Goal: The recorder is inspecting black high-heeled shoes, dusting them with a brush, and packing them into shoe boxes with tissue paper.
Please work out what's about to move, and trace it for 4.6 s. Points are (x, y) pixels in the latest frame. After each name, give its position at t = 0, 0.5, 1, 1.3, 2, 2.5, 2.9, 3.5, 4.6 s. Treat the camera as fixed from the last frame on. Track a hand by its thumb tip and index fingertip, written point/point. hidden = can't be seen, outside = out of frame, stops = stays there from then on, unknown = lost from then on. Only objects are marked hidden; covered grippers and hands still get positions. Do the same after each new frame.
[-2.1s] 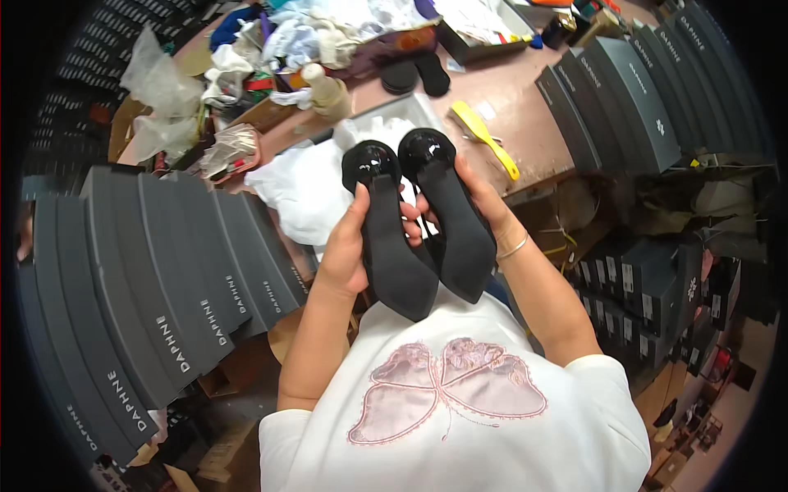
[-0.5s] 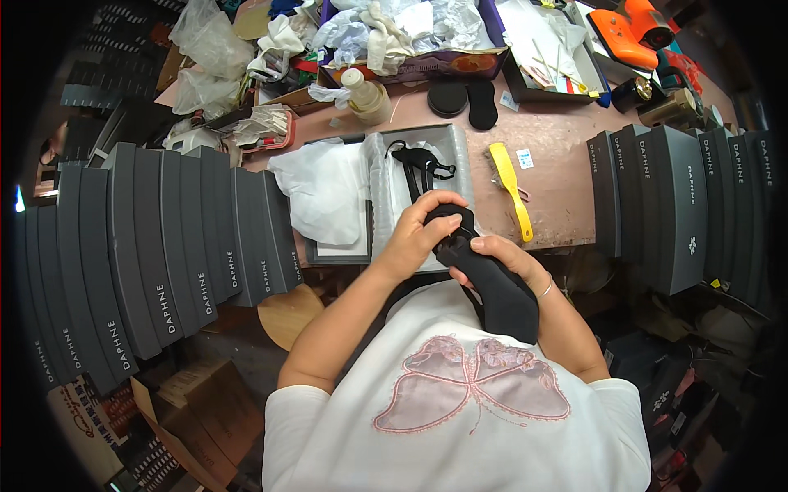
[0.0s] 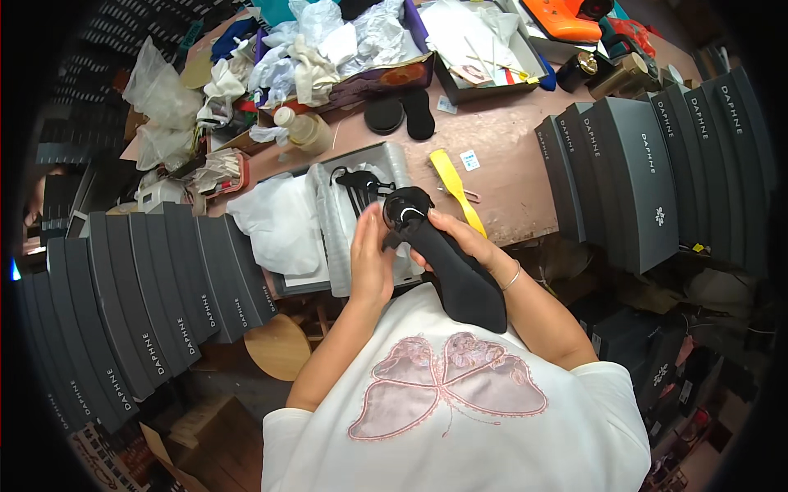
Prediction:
black high-heeled shoe: (446, 258) (437, 229) (421, 227) (389, 228) (382, 234) (400, 233) (400, 234) (431, 218) (422, 260)
small thread snips: (470, 196) (470, 196) (470, 196) (470, 196) (494, 192) (465, 253) (457, 259) (506, 183) (502, 188)
left hand: (370, 215)/(381, 205) (458, 249)/(440, 217) (447, 255)/(423, 229) (412, 251)/(384, 221) (394, 241)/(377, 220) (414, 246)/(397, 221) (418, 250)/(397, 221) (449, 230)/(421, 200) (370, 281)/(338, 227)
right hand: (431, 208)/(415, 243) (487, 199)/(487, 190) (463, 260)/(467, 248) (454, 285)/(453, 280) (496, 195)/(491, 202) (463, 270)/(458, 243) (459, 276)/(455, 252) (504, 188)/(508, 181) (526, 233)/(489, 215)

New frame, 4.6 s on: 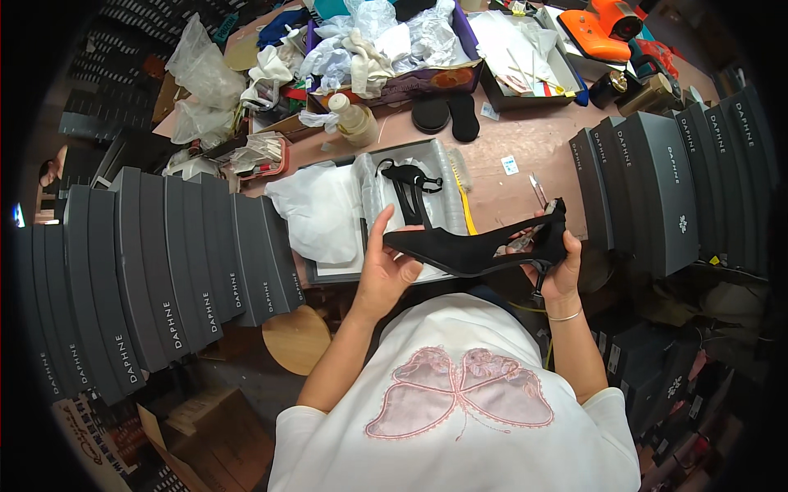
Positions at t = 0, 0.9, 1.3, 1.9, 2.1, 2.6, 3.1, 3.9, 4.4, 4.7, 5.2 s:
black high-heeled shoe: (474, 248) (366, 258) (344, 311) (320, 318) (316, 308) (317, 300) (323, 308) (318, 271) (305, 278) (306, 282) (318, 271)
small brownish rubber cleaning block: hidden hidden hidden hidden hidden hidden hidden (336, 238) (307, 269) (291, 260) (316, 241)
left hand: (425, 263)/(394, 210) (295, 217)/(321, 178) (285, 261)/(325, 251) (258, 285)/(296, 278) (261, 278)/(299, 271) (269, 271)/(304, 265) (274, 281)/(306, 274) (263, 227)/(287, 226) (277, 239)/(285, 236) (281, 243)/(291, 241) (287, 230)/(301, 231)
right hand: (569, 230)/(535, 212) (452, 279)/(411, 278) (419, 372)/(385, 330) (272, 180)/(267, 177) (248, 177)/(248, 176) (253, 180)/(249, 177) (242, 169)/(240, 165) (357, 255)/(362, 207) (319, 276)/(327, 262) (300, 270)/(308, 259) (323, 258)/(328, 247)

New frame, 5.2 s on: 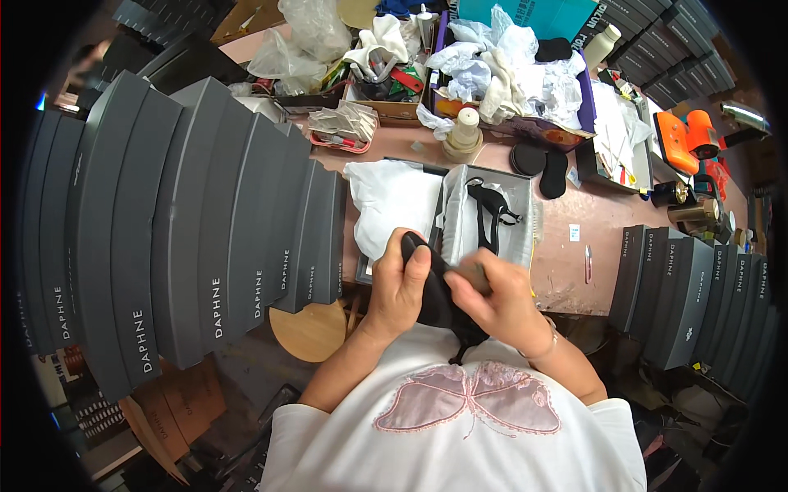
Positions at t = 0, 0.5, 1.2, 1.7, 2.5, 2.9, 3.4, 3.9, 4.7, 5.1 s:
black high-heeled shoe: (438, 299) (440, 298) (449, 310) (408, 296) (481, 310) (538, 335) (544, 345) (534, 309) (464, 287) (462, 286)
yellow brush: (531, 286) (531, 286) (531, 286) (538, 267) (547, 239) (592, 265) (579, 318) (581, 244) (587, 257) (587, 257)
small brownish rubber cleaning block: (468, 277) (469, 296) (449, 249) (429, 178) (409, 147) stops
left hand: (423, 247)/(421, 246) (425, 247)/(427, 249) (417, 240)/(429, 249) (377, 246)/(379, 249) (448, 242)/(464, 253) (521, 273)/(530, 285) (520, 272)/(527, 281) (490, 252)/(513, 257) (449, 278)/(459, 261) (450, 272)/(470, 270)
right hand: (449, 288)/(458, 279) (453, 306)/(465, 297) (435, 258)/(446, 250) (424, 177)/(428, 177) (541, 256)/(556, 238) (581, 296)/(582, 276) (574, 326)/(577, 305) (574, 261)/(581, 244) (487, 369)/(492, 342) (479, 380)/(496, 330)

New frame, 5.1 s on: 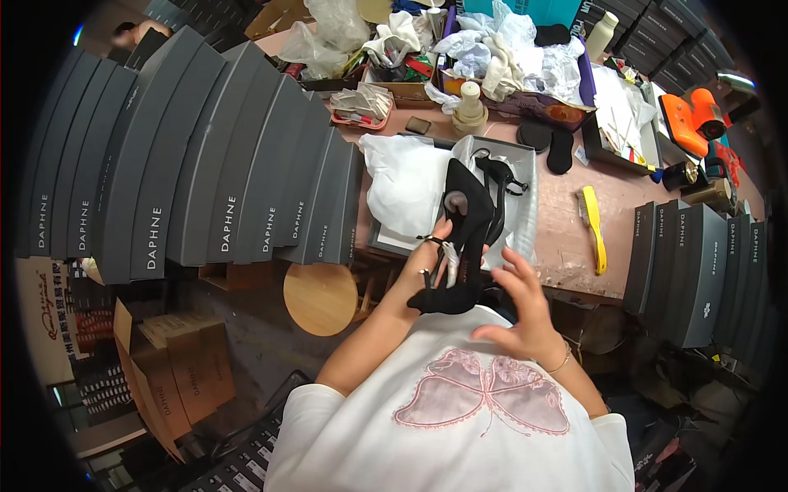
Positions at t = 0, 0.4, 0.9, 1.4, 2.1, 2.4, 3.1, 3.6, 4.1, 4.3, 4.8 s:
black high-heeled shoe: (463, 240) (527, 264) (547, 266) (458, 251) (458, 285) (475, 273) (538, 265) hidden hidden hidden hidden
black high-heeled shoe: (499, 197) (499, 197) (499, 197) (499, 197) (499, 197) (499, 197) (499, 197) (499, 197) (492, 199) (493, 198) (508, 213)
white tissue shoe bag: (404, 182) (404, 182) (399, 151) (385, 224) (377, 214) (397, 209) (486, 207) (605, 260) (613, 254) stops
left hand: (450, 223)/(472, 227) (460, 233)/(458, 215) (405, 140)/(397, 146) (372, 260)/(366, 265) (430, 232)/(430, 219) (444, 252)/(453, 234) (505, 273)/(526, 251) (581, 353)/(615, 336) (492, 223)/(466, 199) (499, 226)/(487, 211) (453, 228)/(459, 210)
right hand: (476, 330)/(492, 271) (541, 313)/(546, 284) (582, 307)/(566, 280) (473, 261)/(475, 251) (475, 290)/(478, 256) (492, 257)/(483, 247) (565, 265)/(542, 244) (591, 284)/(604, 266) (495, 257)/(492, 245) (530, 260)/(526, 252) (521, 242)/(526, 215)

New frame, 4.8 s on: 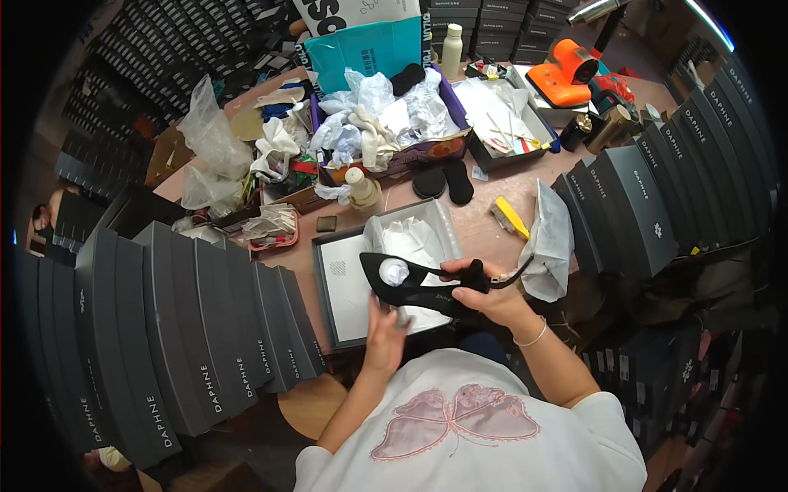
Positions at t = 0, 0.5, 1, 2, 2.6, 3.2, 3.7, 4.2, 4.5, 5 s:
black high-heeled shoe: (425, 284) (427, 297) (514, 265) (469, 292) (492, 288) (490, 297) (473, 292) (458, 288) (482, 290) (491, 285)
white tissue shoe bag: (411, 244) (411, 244) (420, 278) (355, 242) (437, 208) (436, 239) (503, 251) (474, 255) (487, 261) (488, 276)
left hand: (391, 309)/(391, 287) (416, 300)/(432, 300) (408, 230)/(402, 225) (347, 248)/(345, 245) (423, 281)/(431, 266) (437, 266)/(434, 256) (499, 337)/(513, 321) (421, 276)/(423, 277) (451, 296)/(451, 294) (471, 313)/(471, 311)
right hand: (451, 296)/(446, 270) (445, 326)/(442, 300) (521, 333)/(514, 290) (557, 330)/(484, 319) (522, 312)/(465, 298) (536, 307)/(484, 318) (473, 288)/(477, 258) (476, 301)/(476, 290) (496, 296)/(497, 292) (485, 306)/(490, 294)

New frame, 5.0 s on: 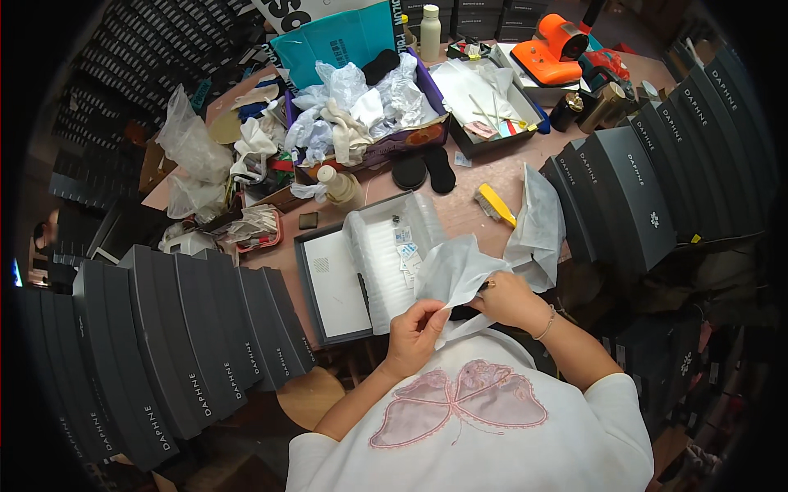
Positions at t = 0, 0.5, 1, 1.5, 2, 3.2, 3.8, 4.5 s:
white tissue shoe bag: (537, 231) (537, 231) (537, 231) (537, 231) (537, 231) (546, 218) (420, 291) (403, 258)
white tissue shoe bag: (458, 277) (476, 269) (467, 253) (428, 230) (371, 278) hidden hidden hidden
white foam liner sheet: (388, 261) (388, 261) (388, 261) (388, 261) (368, 253) (424, 247) (388, 220) (388, 220)
left hand: (445, 313)/(445, 310) (441, 286)/(443, 283) (434, 276)/(432, 267) (380, 333)/(392, 338) (419, 337)/(419, 329) (457, 253)/(454, 244) (386, 296)/(370, 253) (424, 252)/(394, 252)
right hand: (465, 302)/(471, 288) (509, 233)/(514, 213) (494, 318)/(469, 317) (434, 275)/(427, 255) (394, 237)/(391, 228) (558, 194)/(553, 189) (484, 304)/(465, 271) (463, 273)/(460, 284)

